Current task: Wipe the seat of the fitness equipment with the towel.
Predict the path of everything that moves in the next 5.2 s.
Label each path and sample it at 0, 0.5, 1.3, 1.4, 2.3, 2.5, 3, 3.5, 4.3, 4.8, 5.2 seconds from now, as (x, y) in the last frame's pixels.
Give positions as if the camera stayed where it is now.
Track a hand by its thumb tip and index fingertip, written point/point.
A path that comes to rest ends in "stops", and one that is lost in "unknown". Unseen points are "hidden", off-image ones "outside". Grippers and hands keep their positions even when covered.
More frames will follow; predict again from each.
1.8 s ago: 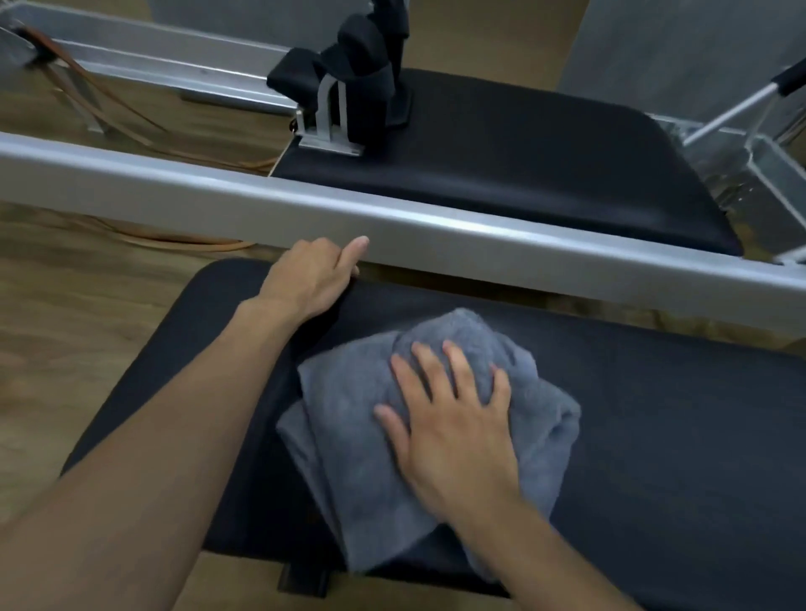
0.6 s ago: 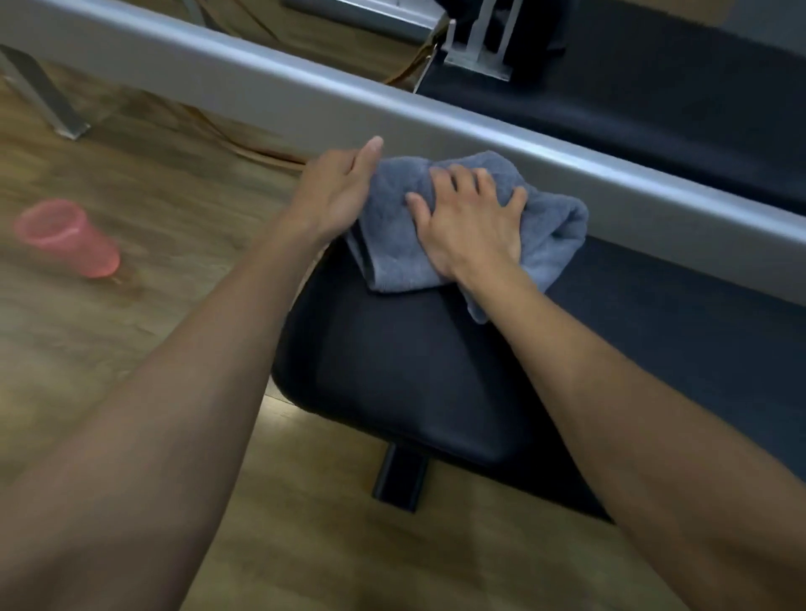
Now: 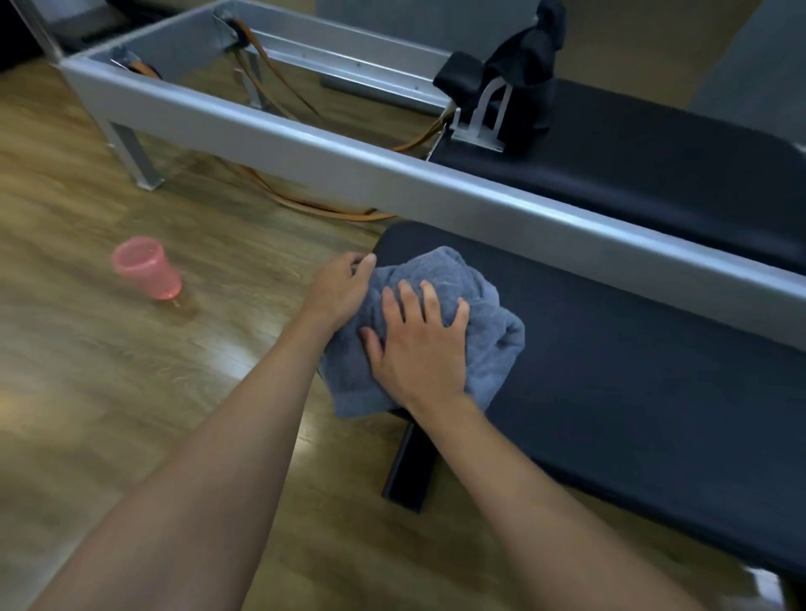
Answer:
gray towel: (426, 330) (421, 278) (459, 271) (460, 270) (481, 284) (532, 301) (779, 384) outside (568, 396) (414, 305) (474, 277)
left hand: (370, 254)/(370, 271) (355, 228)/(357, 243) (456, 235)/(453, 210) (454, 237)/(450, 209) (484, 250)/(475, 220) (539, 267)/(527, 233) outside/(772, 309) outside (563, 362)/(552, 321) (383, 268)/(362, 248) (473, 244)/(451, 219)
right hand: (369, 329)/(392, 298) (371, 260)/(386, 236) (469, 234)/(469, 223) (470, 240)/(474, 222) (504, 251)/(505, 232) (558, 268)/(556, 248) outside/(800, 331) outside (576, 375)/(582, 338) (386, 270)/(397, 245) (490, 246)/(488, 229)

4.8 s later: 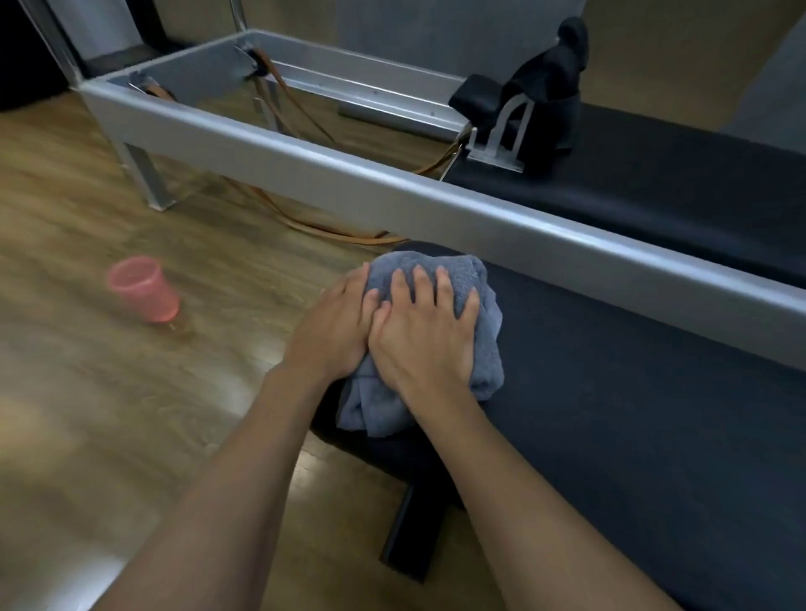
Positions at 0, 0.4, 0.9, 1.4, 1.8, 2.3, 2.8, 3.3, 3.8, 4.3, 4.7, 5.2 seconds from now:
gray towel: (418, 338) (491, 305) outside outside outside outside outside outside outside outside outside outside
left hand: (383, 294)/(361, 269) (489, 268)/(464, 239) outside outside outside outside outside outside outside outside outside outside
right hand: (385, 296)/(400, 266) (511, 270)/(507, 250) outside outside outside outside outside outside outside outside outside outside

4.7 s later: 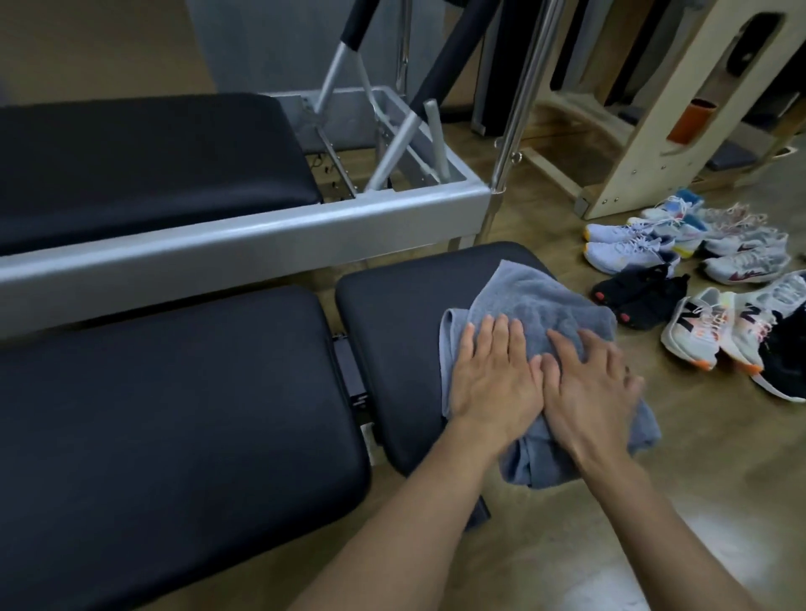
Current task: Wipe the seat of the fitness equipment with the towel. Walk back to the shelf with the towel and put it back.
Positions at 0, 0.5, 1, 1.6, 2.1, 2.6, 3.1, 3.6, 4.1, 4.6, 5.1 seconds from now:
gray towel: (542, 372) (399, 353) (403, 291) (524, 308) (522, 315) (526, 310) (509, 353) (396, 356) (377, 360) (438, 240) outside
left hand: (537, 352)/(512, 312) (372, 327)/(354, 289) (377, 261)/(361, 266) (519, 279)/(499, 252) (517, 288)/(486, 263) (534, 293)/(507, 272) (491, 310)/(481, 317) (364, 304)/(359, 300) (363, 302)/(347, 325) (403, 177)/(417, 226) outside
right hand: (550, 354)/(554, 337) (385, 319)/(389, 310) (387, 261)/(391, 259) (532, 280)/(533, 265) (525, 289)/(523, 267) (553, 271)/(548, 254) (503, 319)/(510, 299) (435, 273)/(441, 273) (393, 293)/(406, 315) (478, 161)/(468, 181) unknown

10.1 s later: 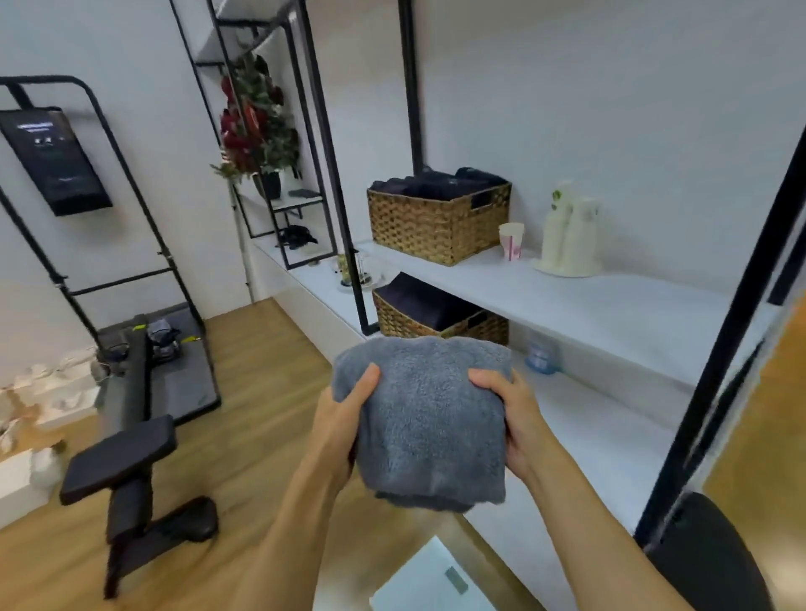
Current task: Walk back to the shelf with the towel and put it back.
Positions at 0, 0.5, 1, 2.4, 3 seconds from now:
gray towel: (431, 420) (461, 381) (557, 411) (577, 399) (586, 407)
left hand: (378, 360)/(377, 359) (445, 339)/(449, 345) (537, 386)/(543, 382) (557, 415)/(561, 410) (583, 394)/(579, 377)
right hand: (465, 373)/(464, 357) (487, 365)/(508, 358) (589, 399)/(597, 404) (582, 430)/(584, 420) (605, 401)/(628, 401)

